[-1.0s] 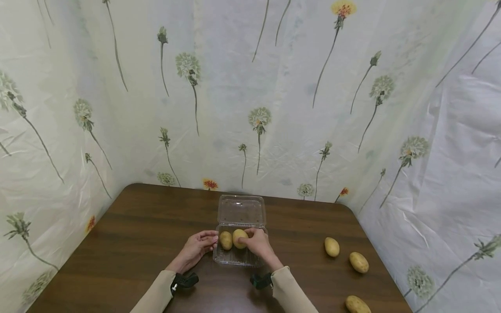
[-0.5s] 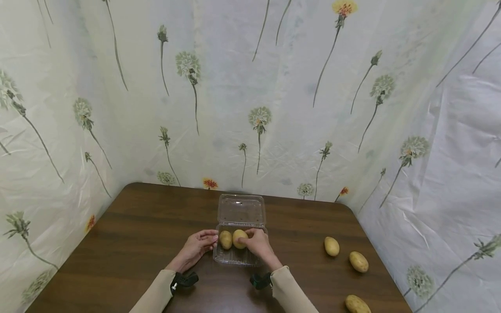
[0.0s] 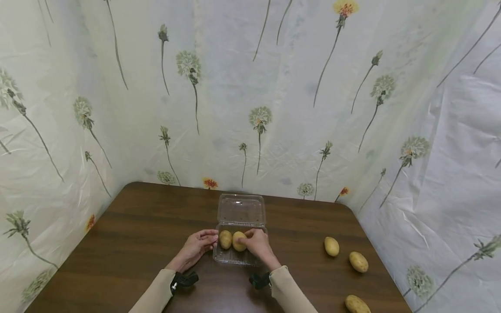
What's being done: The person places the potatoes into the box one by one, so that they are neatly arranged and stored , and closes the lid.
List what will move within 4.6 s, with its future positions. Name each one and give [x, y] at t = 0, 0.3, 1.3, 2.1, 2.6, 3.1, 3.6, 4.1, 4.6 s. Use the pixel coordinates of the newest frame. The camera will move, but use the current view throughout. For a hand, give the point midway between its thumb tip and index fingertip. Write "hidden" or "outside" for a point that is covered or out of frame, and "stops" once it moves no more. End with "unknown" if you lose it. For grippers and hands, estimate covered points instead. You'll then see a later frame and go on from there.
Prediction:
right hand: [250, 235] [251, 235] [251, 233] [249, 232] [247, 230] [248, 229] [250, 228] [255, 227] [262, 230]

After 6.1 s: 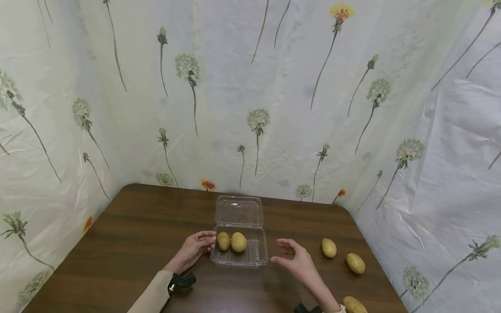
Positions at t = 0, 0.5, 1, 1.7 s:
right hand: [282, 245] [293, 252] [308, 257] [335, 269]

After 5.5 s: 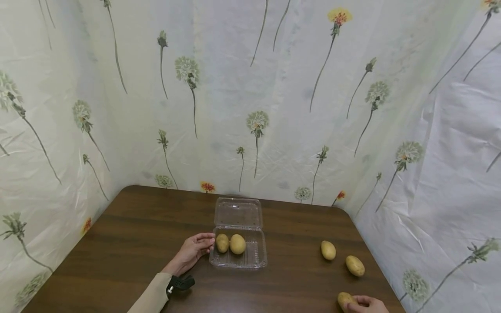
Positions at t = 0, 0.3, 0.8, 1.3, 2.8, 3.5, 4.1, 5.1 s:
long brownish potato: [347, 303] [346, 300] [343, 294] [339, 286] [313, 255] [297, 245] [281, 237] [265, 235]
right hand: [353, 296] [353, 293] [349, 285] [346, 277] [319, 248] [304, 239] [290, 231] [274, 229]

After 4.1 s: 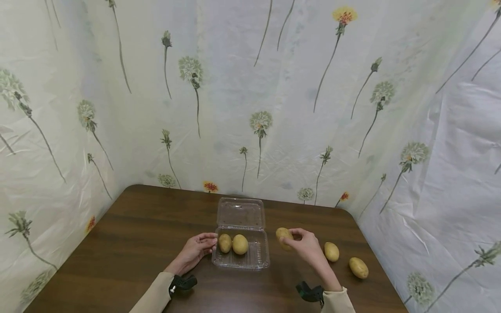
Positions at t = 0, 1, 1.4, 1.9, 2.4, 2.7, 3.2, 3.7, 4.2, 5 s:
long brownish potato: [284, 238] [268, 235] [262, 235] [258, 235] [255, 235] [254, 237] stops
right hand: [293, 232] [277, 229] [271, 229] [267, 230] [264, 230] [263, 232] stops

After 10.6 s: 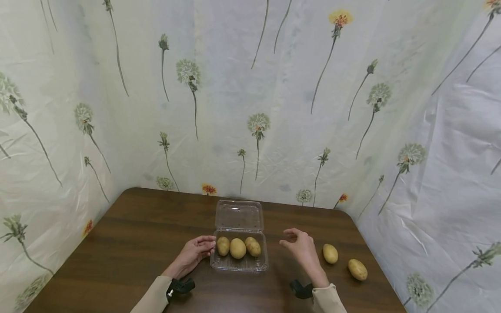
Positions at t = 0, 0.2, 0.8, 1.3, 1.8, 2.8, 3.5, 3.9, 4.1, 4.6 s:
right hand: [290, 234] [294, 235] [313, 235] [324, 235] [332, 235] [338, 241] [339, 244] stops

